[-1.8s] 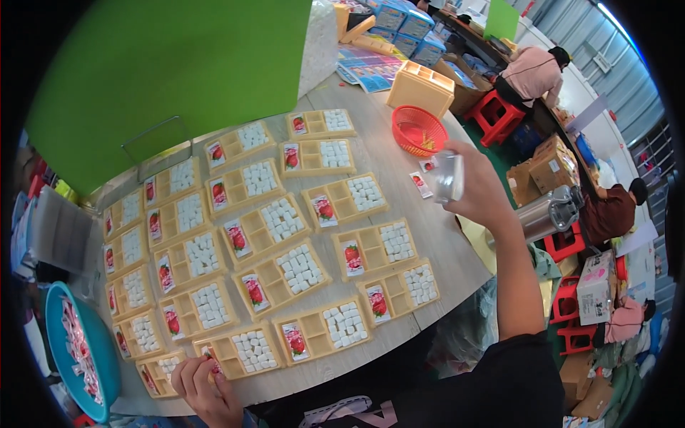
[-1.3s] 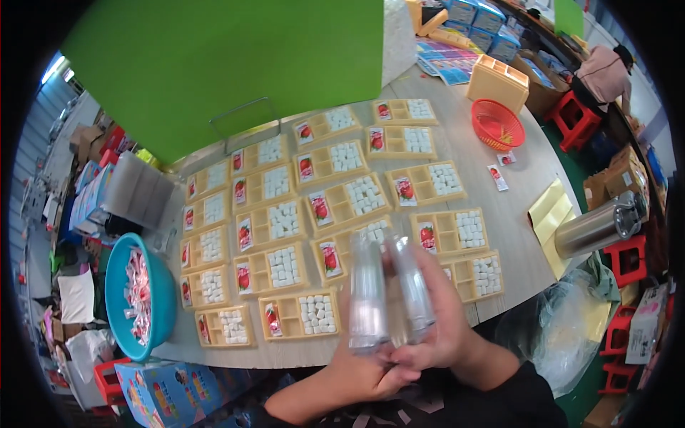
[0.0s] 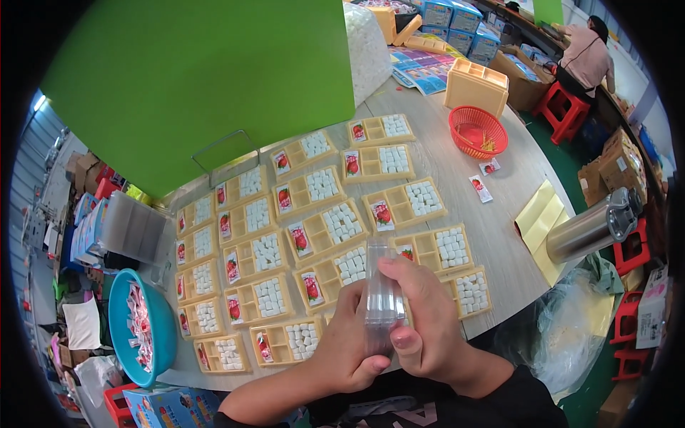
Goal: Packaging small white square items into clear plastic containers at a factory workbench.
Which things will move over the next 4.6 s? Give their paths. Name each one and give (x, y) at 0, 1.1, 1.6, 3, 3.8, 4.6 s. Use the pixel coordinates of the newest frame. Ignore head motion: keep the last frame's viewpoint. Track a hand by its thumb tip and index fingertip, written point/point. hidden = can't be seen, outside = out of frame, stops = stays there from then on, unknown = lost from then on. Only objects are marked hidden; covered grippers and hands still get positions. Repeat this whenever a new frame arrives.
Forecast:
stack of clear plastic lids: (383, 297) (388, 301) (387, 295) (396, 288) (399, 286) (375, 296)
left hand: (392, 361)/(398, 311) (384, 358)/(383, 277) (382, 352)/(383, 271) (401, 346)/(382, 259) (399, 343)/(372, 260) (377, 343)/(368, 268)
right hand: (397, 341)/(387, 260) (384, 334)/(409, 266) (367, 349)/(410, 255) (407, 337)/(432, 242) (398, 332)/(413, 258) (370, 353)/(397, 255)

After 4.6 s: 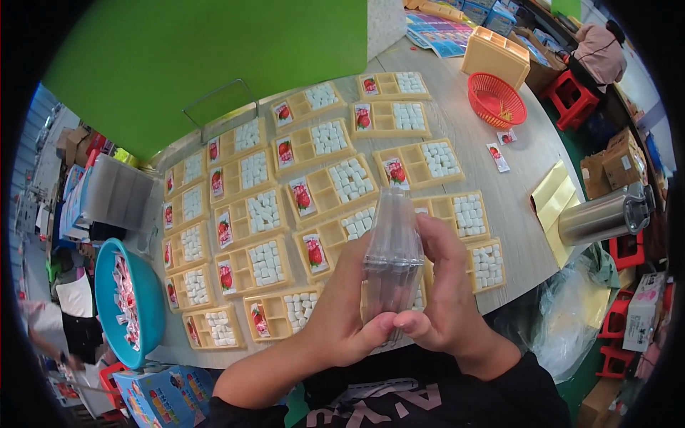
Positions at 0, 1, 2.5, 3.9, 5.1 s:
stack of clear plastic lids: (393, 262) (344, 249) (418, 262) (413, 260) (409, 263)
clear plastic lid: hidden (465, 272) (477, 260) stops
left hand: (395, 318)/(382, 230) (264, 237)/(360, 215) (409, 319)/(388, 233) (408, 312)/(388, 232) (408, 320)/(384, 228)
right hand: (389, 331)/(420, 215) (473, 312)/(469, 273) (407, 327)/(431, 245) (412, 312)/(422, 252) (406, 314)/(416, 251)

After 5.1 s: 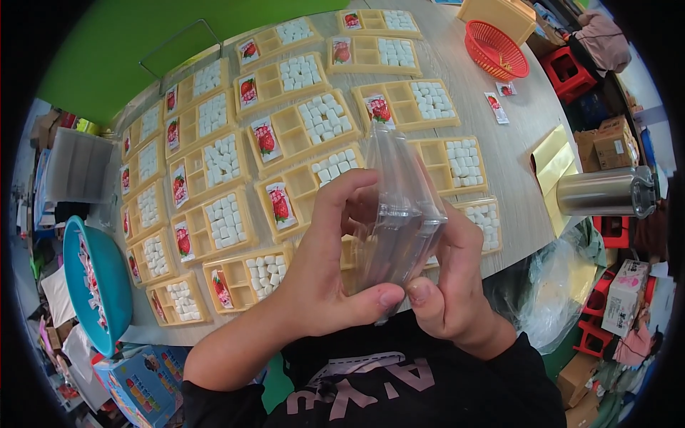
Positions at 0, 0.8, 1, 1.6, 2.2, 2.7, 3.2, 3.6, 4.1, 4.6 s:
stack of clear plastic lids: (400, 219) (400, 220) (404, 222) (407, 225) (407, 225) (407, 223) (401, 221) (405, 222) (403, 219) (379, 229)
clear plastic lid: hidden hidden hidden hidden hidden hidden hidden hidden (435, 190) (468, 193)
left hand: (399, 294)/(367, 174) (399, 298)/(370, 179) (401, 298)/(372, 177) (403, 293)/(371, 177) (403, 291)/(369, 177) (407, 298)/(368, 180) (408, 306)/(370, 188) (411, 299)/(370, 179) (404, 298)/(369, 179) (387, 315)/(381, 182)
right hand: (396, 286)/(409, 205) (394, 287)/(409, 204) (399, 295)/(412, 207) (404, 298)/(413, 209) (403, 300)/(412, 207) (401, 298)/(414, 206) (402, 289)/(413, 226) (413, 284)/(418, 232) (434, 262)/(449, 198) (491, 274)/(459, 162)

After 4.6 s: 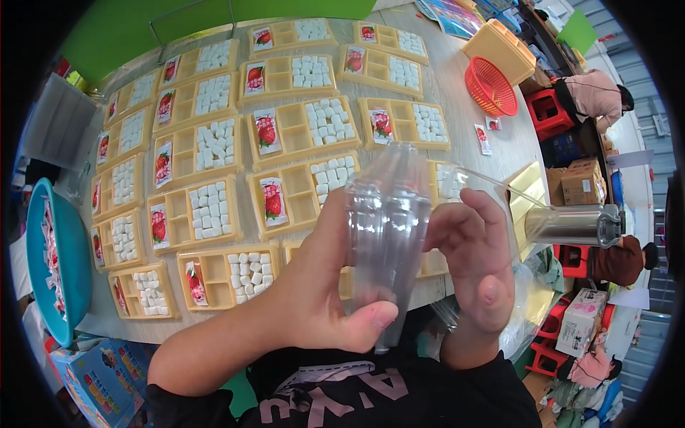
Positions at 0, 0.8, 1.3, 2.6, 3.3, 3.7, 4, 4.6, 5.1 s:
stack of clear plastic lids: (387, 235) (340, 217) (350, 220) (381, 197) (380, 198) (383, 198) (390, 203) (388, 203) (383, 205)
clear plastic lid: (471, 212) (427, 185) (422, 183) (443, 182) stops
left hand: (393, 317)/(388, 192) (355, 268)/(363, 184) (369, 272)/(355, 174) (388, 275)/(339, 163) (395, 276)/(347, 163) (394, 280)/(348, 165) (394, 285)/(353, 167) (389, 279)/(351, 165) (384, 272)/(349, 165)
right hand: (489, 281)/(458, 184) (437, 219)/(430, 179) (427, 212)/(424, 178) (387, 286)/(393, 215) (386, 282)/(394, 210) (383, 288)/(395, 216) (393, 285)/(402, 222) (391, 279)/(399, 222) (393, 269)/(413, 205)

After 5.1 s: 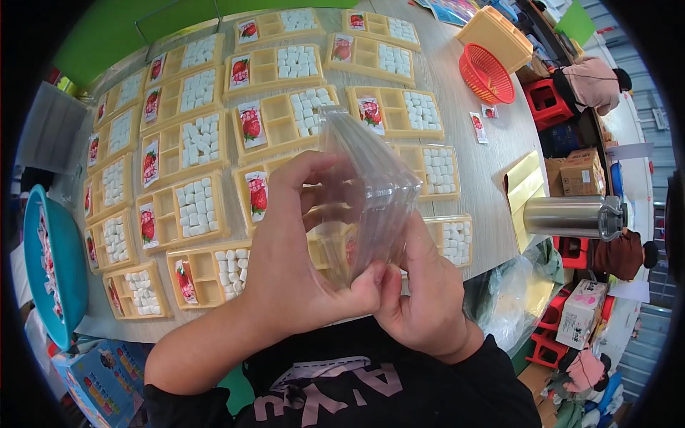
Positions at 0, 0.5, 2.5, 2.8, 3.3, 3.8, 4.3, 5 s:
stack of clear plastic lids: (369, 198) (372, 194) (287, 196) (295, 200) (295, 205) (301, 203) stops
clear plastic lid: hidden hidden (397, 109) (399, 111) (399, 105) (405, 98) (414, 108) (399, 110)
left hand: (373, 268)/(331, 157) (383, 270)/(325, 147) (268, 230)/(335, 147) (274, 231)/(331, 152) (291, 250)/(341, 156) (302, 247)/(342, 156) stops
right hand: (382, 265)/(400, 197) (378, 263)/(411, 196) (432, 151)/(433, 80) (427, 135)/(412, 84) (441, 132)/(429, 81) (447, 123)/(435, 80) (453, 136)/(446, 92) (448, 136)/(434, 96)

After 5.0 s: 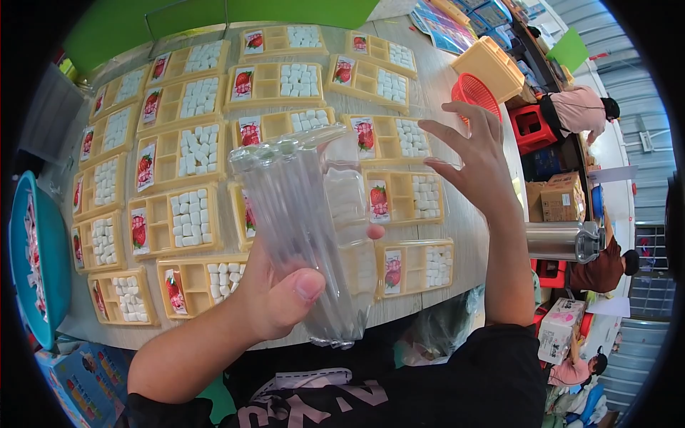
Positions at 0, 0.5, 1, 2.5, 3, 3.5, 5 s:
stack of clear plastic lids: (305, 227) (305, 225) (320, 225) (317, 228) (320, 229) (320, 225) (332, 223)
left hand: (314, 270)/(340, 181) (315, 272)/(337, 181) (354, 271)/(317, 179) (343, 284)/(319, 201) (347, 277)/(324, 205) (353, 273)/(314, 194) (352, 274)/(306, 182)
right hand: (436, 164)/(427, 125) (415, 164)/(402, 122) (421, 196)/(418, 144) (368, 286)/(369, 234) (372, 281)/(373, 243) (370, 284)/(382, 267) (359, 289)/(378, 249)

